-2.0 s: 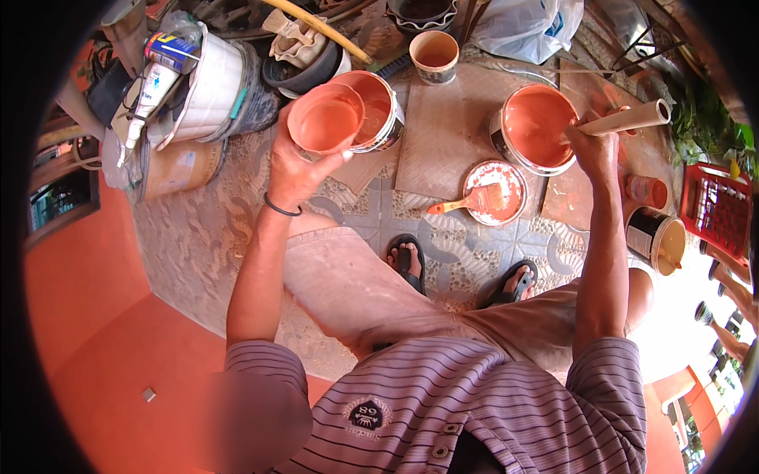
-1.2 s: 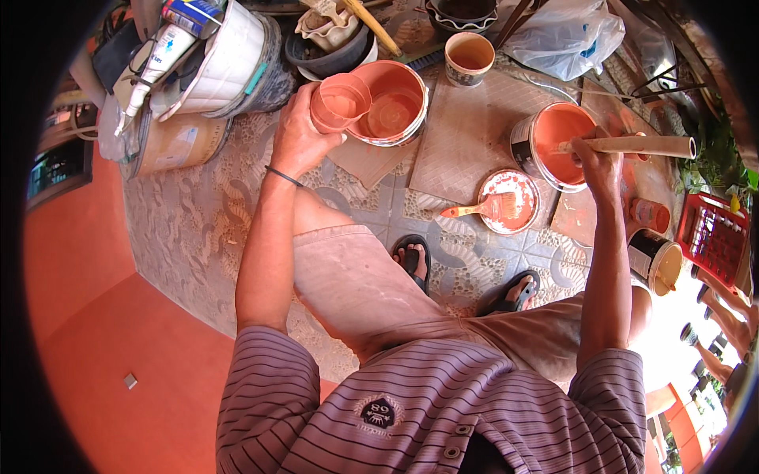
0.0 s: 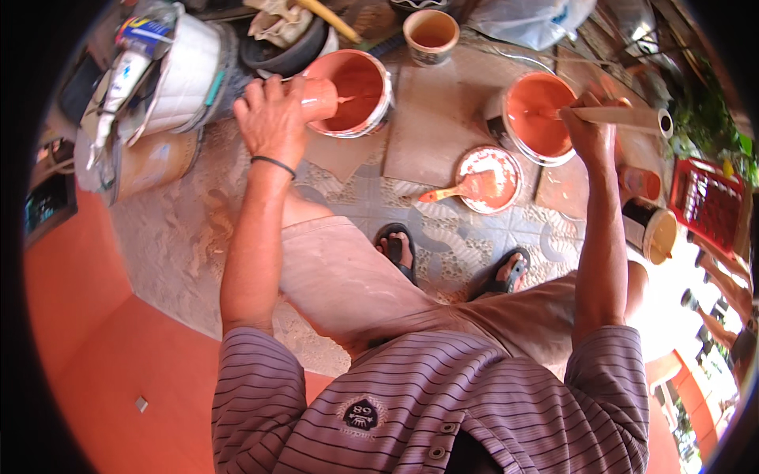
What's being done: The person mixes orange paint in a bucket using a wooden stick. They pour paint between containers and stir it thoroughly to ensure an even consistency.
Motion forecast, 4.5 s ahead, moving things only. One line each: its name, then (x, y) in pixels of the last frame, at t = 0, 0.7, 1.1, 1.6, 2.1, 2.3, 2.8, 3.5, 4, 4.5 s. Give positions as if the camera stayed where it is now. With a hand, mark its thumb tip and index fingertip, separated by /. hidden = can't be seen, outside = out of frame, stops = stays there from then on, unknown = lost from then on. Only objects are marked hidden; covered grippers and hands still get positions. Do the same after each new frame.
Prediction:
paint-coated plastic cup: (313, 100) (316, 98) (321, 102) (325, 98) (334, 96) (331, 98) (330, 99) (338, 95) (334, 96) (343, 94)
long bamboo stirring stick: (605, 115) (610, 115) (609, 115) (608, 111) (607, 112) (610, 108) (616, 127) (622, 128) (609, 136) (621, 153)
left hand: (288, 116)/(301, 76) (291, 120)/(293, 86) (304, 128)/(301, 80) (312, 125)/(306, 77) (316, 121)/(312, 77) (315, 123)/(311, 79) (315, 124)/(309, 78) (321, 121)/(315, 73) (320, 124)/(314, 74) (324, 121)/(321, 70)
right hand: (565, 110)/(570, 111) (550, 116)/(554, 123) (557, 122)/(559, 128) (554, 115)/(556, 119) (550, 106)/(555, 111) (568, 106)/(577, 112) (564, 120)/(568, 126) (572, 113)/(578, 118) (552, 125)/(557, 127) (575, 131)/(581, 137)

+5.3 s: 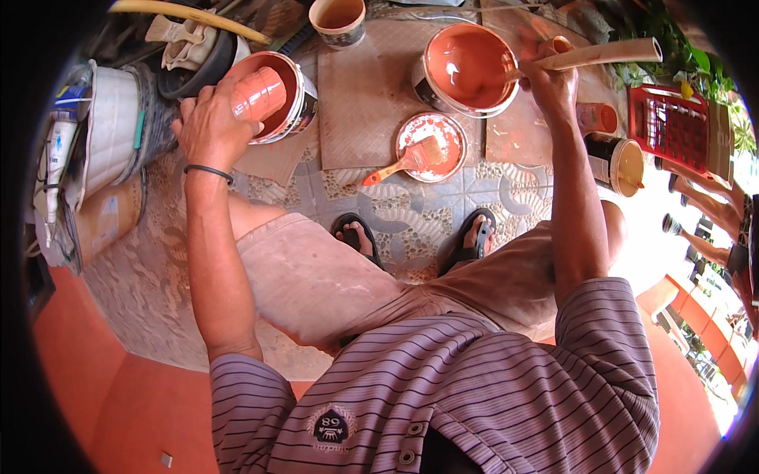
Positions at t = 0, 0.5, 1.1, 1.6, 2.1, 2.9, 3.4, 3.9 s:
long bamboo stirring stick: (578, 57) (583, 74) (558, 59) (578, 61) (553, 49) (545, 34) (557, 48) (555, 70)
right hand: (522, 61)/(530, 65) (526, 57)/(533, 60) (506, 60)/(511, 62) (524, 51)/(525, 54) (497, 47)/(499, 48) (502, 48)/(505, 46) (506, 57)/(511, 56) (505, 63)/(509, 69)

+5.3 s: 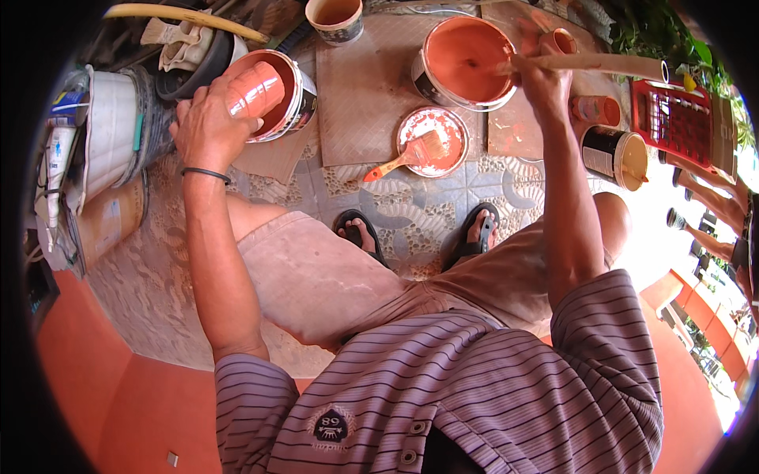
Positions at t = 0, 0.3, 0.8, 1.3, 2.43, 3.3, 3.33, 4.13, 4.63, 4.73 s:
long bamboo stirring stick: (574, 62) (561, 55) (570, 73) (552, 40) (518, 25) (563, 66) (562, 67) (567, 70) (570, 84) (577, 70)
left hand: (247, 123)/(226, 76) (249, 122)/(229, 74) (249, 122)/(229, 74) (255, 116)/(236, 66) (253, 118)/(234, 69) (256, 120)/(239, 68) stops
right hand: (510, 54)/(516, 61) (510, 46)/(514, 53) (510, 68)/(515, 75) (492, 37)/(496, 42) (492, 36)/(502, 35) (502, 51)/(506, 58) (502, 54)/(507, 62) (509, 55)/(513, 61) (515, 67)/(519, 72) (516, 55)/(520, 62)

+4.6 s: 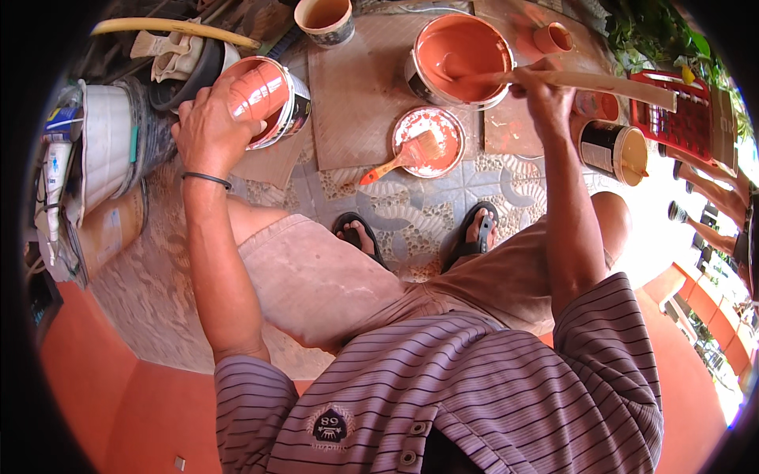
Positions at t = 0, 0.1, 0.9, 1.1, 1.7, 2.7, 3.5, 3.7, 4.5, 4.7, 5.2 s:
paint-coated plastic cup: (257, 92) (258, 90) (261, 90) (258, 89) (261, 92) (259, 89) (258, 91) (257, 93) (221, 116) (222, 117) (227, 108)
long bamboo stirring stick: (566, 79) (573, 65) (550, 53) (574, 74) (547, 59) (582, 65) (547, 53) (567, 63) (540, 45) (562, 52) (560, 54)
left hand: (251, 125)/(231, 75) (251, 124)/(233, 72) (252, 123)/(232, 72) (250, 123)/(230, 73) (252, 123)/(233, 73) (249, 124)/(229, 74) (250, 127)/(229, 75) (247, 130)/(224, 77) (223, 147)/(195, 105) (220, 147)/(195, 106) (230, 137)/(199, 99)
right hand: (509, 64)/(513, 69) (510, 51)/(514, 59) (485, 45)/(490, 49) (511, 60)/(512, 62) (484, 54)/(488, 56) (516, 56)/(518, 57) (478, 49)/(485, 52) (507, 67)/(513, 69) (479, 44)/(486, 49) (506, 56)/(511, 58) (502, 58)/(507, 62)

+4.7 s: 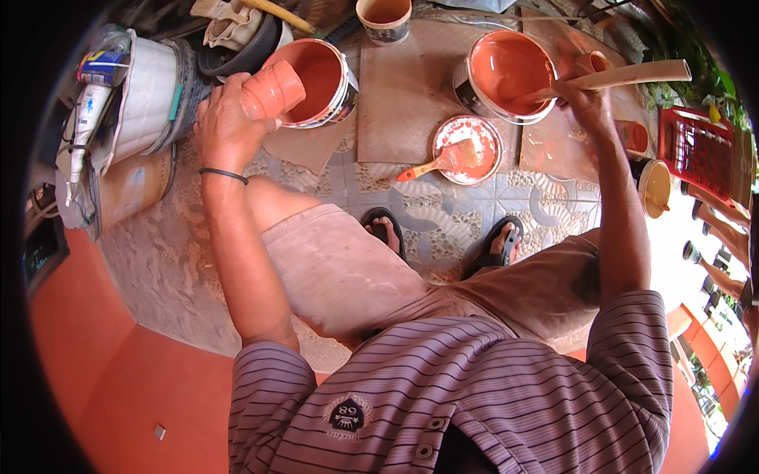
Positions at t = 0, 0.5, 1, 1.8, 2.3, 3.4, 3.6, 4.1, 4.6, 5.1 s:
paint-coated plastic cup: (273, 91) (280, 83) (282, 80) (286, 84) (290, 82) (286, 87) (290, 82) (291, 82) stops
long bamboo stirring stick: (602, 79) (601, 81) (603, 80) (586, 77) (587, 78) (601, 83) (608, 68) (599, 64) stops
left hand: (267, 120)/(248, 76) (278, 112)/(253, 70) (284, 107)/(255, 67) (286, 111)/(261, 71) (290, 109)/(265, 69) (283, 112)/(263, 70) (286, 106)/(267, 65) (286, 108)/(266, 65) (289, 108)/(268, 64) (294, 108)/(275, 66)
right hand: (551, 77)/(554, 80) (547, 79)/(550, 83) (549, 77)/(553, 82) (526, 70)/(529, 74) (524, 73)/(530, 76) (539, 87)/(546, 90) (553, 65)/(558, 68) (547, 62)/(555, 64) (544, 62)/(552, 64) (550, 59)/(554, 62)

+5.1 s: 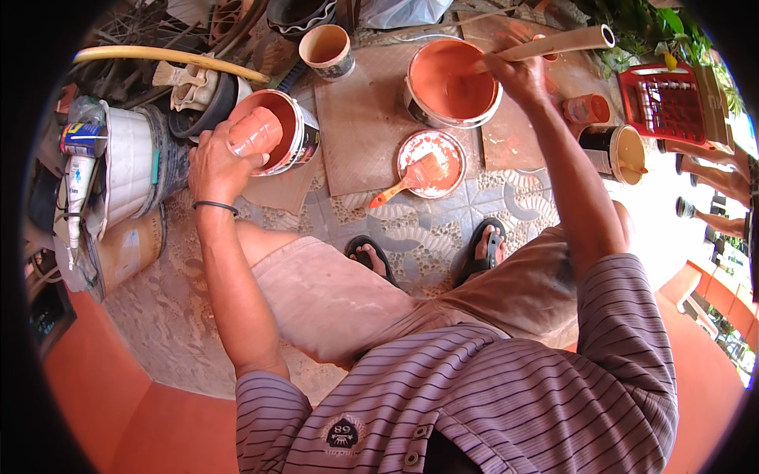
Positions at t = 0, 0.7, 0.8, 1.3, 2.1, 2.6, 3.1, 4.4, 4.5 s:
long bamboo stirring stick: (537, 47) (524, 65) (537, 60) (538, 63) (466, 42) (498, 34) (512, 34) (517, 38) (523, 34)
right hand: (486, 56)/(491, 58) (463, 83)/(469, 85) (482, 83)/(485, 84) (489, 82)/(495, 83) (443, 76)/(451, 71) (454, 56)/(463, 54) (462, 51)/(472, 50) (464, 55)/(471, 49) (472, 58)/(479, 54)

